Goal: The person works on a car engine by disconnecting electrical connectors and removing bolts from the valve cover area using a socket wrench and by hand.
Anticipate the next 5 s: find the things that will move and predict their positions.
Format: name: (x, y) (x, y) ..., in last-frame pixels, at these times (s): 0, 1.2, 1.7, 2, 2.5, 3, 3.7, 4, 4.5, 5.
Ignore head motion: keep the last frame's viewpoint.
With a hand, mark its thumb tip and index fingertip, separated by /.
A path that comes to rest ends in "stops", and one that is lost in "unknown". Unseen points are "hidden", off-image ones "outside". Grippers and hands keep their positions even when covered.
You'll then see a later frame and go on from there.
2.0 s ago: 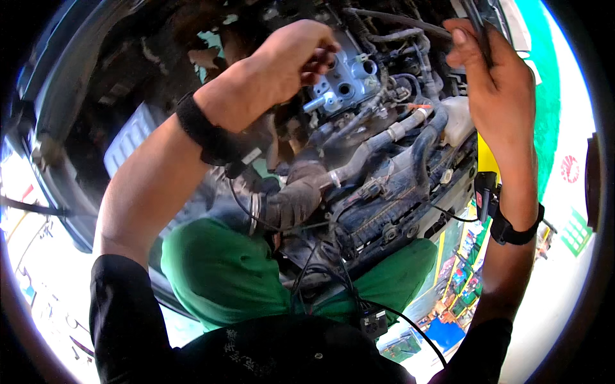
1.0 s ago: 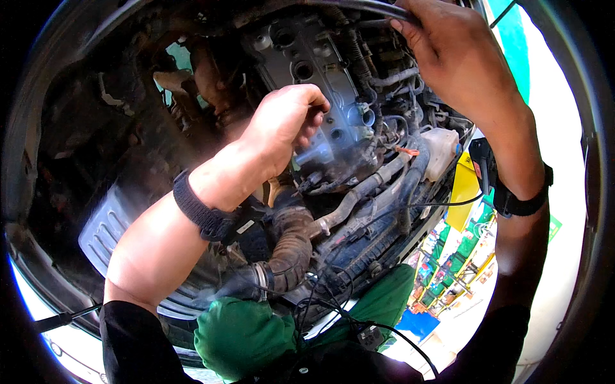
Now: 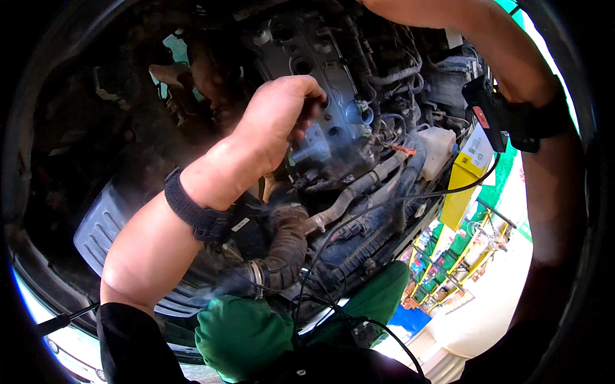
T-handle socket wrench: hidden (401, 80) (398, 65) (397, 62) (408, 61) (422, 76) (423, 122) (416, 127) (422, 111) (423, 116)
right hand: outside/(391, 0) (422, 95)/(420, 84) (419, 69)/(435, 66) (417, 63)/(440, 72) (428, 55)/(426, 69) (444, 81)/(443, 86) (448, 137)/(450, 142) (438, 150)/(438, 143) (438, 107)/(432, 122) (456, 111)/(442, 108)

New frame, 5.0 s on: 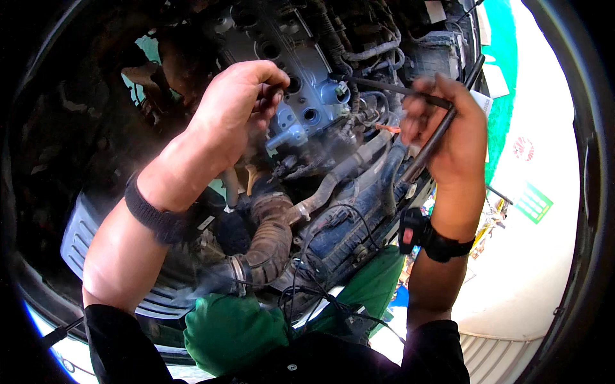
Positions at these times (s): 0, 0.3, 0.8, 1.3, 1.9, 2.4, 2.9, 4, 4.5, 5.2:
T-handle socket wrench: (399, 89) (396, 82) (371, 88) (398, 87) (387, 82) (429, 146) (399, 145) (412, 145) (404, 141) (407, 142)
left hand: (279, 73)/(283, 86) (282, 73)/(284, 88) (286, 71)/(281, 91) (284, 74)/(283, 90) (280, 70)/(284, 85) (281, 71)/(283, 85) (277, 72)/(277, 87) (266, 68)/(271, 81) (270, 69)/(275, 86) (279, 70)/(283, 83)
right hand: (436, 81)/(419, 78) (451, 78)/(450, 41) (402, 99)/(405, 81) (415, 83)/(418, 87) (428, 70)/(425, 54) (480, 165)/(471, 150) (432, 170)/(430, 168) (433, 161)/(424, 150) (431, 162)/(422, 148) (439, 142)/(434, 137)

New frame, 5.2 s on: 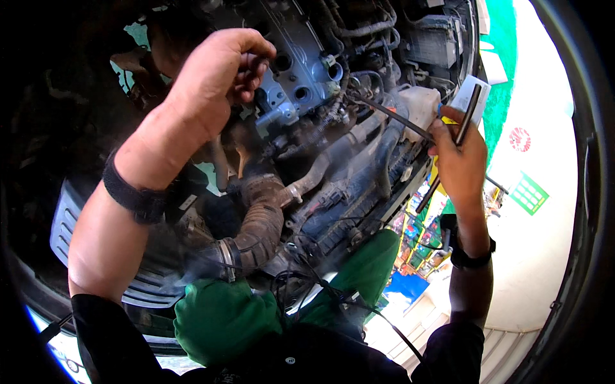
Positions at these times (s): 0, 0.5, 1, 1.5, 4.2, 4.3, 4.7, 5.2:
T-handle socket wrench: (404, 121) (395, 112) (380, 103) (287, 54) hidden hidden (262, 36) (267, 44)
left hand: (267, 43)/(271, 57) (271, 46)/(272, 60) (332, 66)/(328, 101) (214, 30)/(229, 37) (281, 32)/(298, 40) (316, 33)/(334, 45) (266, 37)/(277, 70) (268, 42)/(280, 75)
right hand: (436, 122)/(432, 117) (441, 127)/(443, 117) (429, 191)/(429, 178) outside unknown

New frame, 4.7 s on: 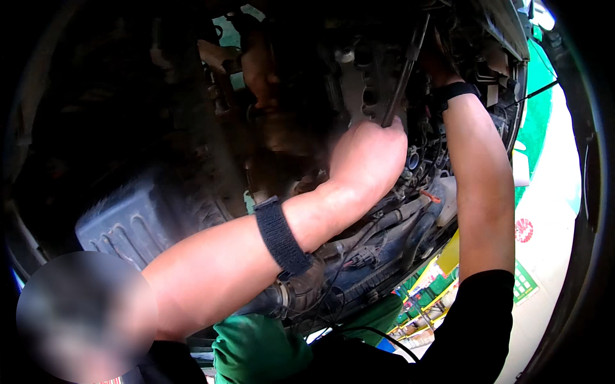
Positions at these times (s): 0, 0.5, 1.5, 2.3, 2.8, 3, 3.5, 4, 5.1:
T-handle socket wrench: (389, 117) (391, 127) (370, 182) (372, 183) (376, 188) (380, 183) (405, 170) (456, 151) (499, 111)
left hand: (393, 121)/(390, 154) (394, 127)/(390, 158) (393, 138)/(385, 165) (391, 139)/(386, 165) (393, 130)/(391, 155) (388, 121)/(390, 143) (410, 110)/(409, 136) (443, 145)/(428, 171) (431, 168)/(421, 186)

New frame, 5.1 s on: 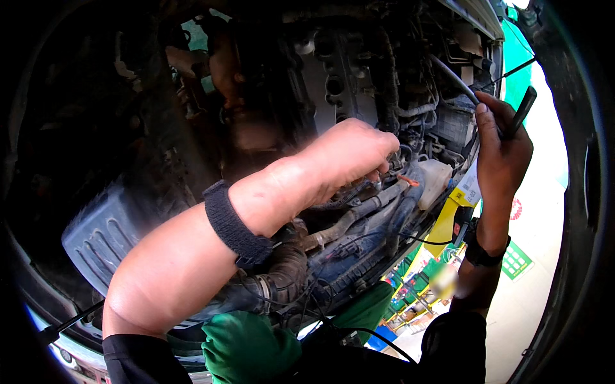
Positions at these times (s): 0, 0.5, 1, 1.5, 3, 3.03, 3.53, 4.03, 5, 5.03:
T-handle socket wrench: (463, 86) (402, 105) (386, 106) (441, 216) (428, 273) (429, 274) (431, 275) (431, 273) (413, 246) (413, 246)
left hand: (394, 148)/(386, 167) (392, 150)/(386, 167) (375, 109)/(379, 128) (389, 149)/(381, 165) (375, 242)/(377, 238) (376, 243)/(377, 238) (376, 239)/(376, 236) (368, 236)/(368, 233) (374, 262)/(377, 262) (375, 262)/(378, 261)
right hand: (480, 111)/(480, 99) (409, 137)/(409, 113) (388, 138)/(387, 112) (458, 253)/(450, 237) (417, 275)/(414, 276) (417, 277)/(414, 278) (419, 277)/(417, 277) (417, 277)/(413, 278) (412, 237)/(405, 238) (412, 235)/(404, 237)

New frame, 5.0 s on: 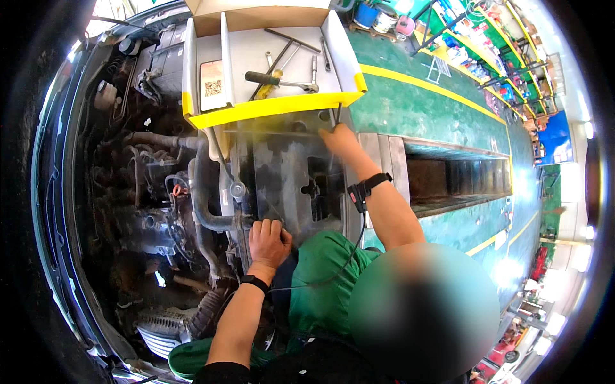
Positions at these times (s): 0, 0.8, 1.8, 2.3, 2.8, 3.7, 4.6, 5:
T-handle socket wrench: (336, 132) (324, 147) stops
small metal socket wrench: (325, 55) (326, 50) (262, 122) (231, 165) (237, 152) (237, 157) (243, 155) (252, 148)
left hand: (283, 230)/(278, 230) (289, 232)/(284, 230) (305, 228)/(295, 219) (247, 239)/(242, 235) (65, 276)/(75, 269) (75, 275)/(80, 275) (105, 259)/(108, 258) (125, 252)/(129, 252)
right hand: (321, 129)/(331, 136) (325, 60)/(333, 62) (280, 99)/(278, 97) (240, 167)/(246, 163) (243, 158)/(251, 151) (244, 162)/(253, 159) (250, 161)/(258, 156) (257, 154)/(266, 146)

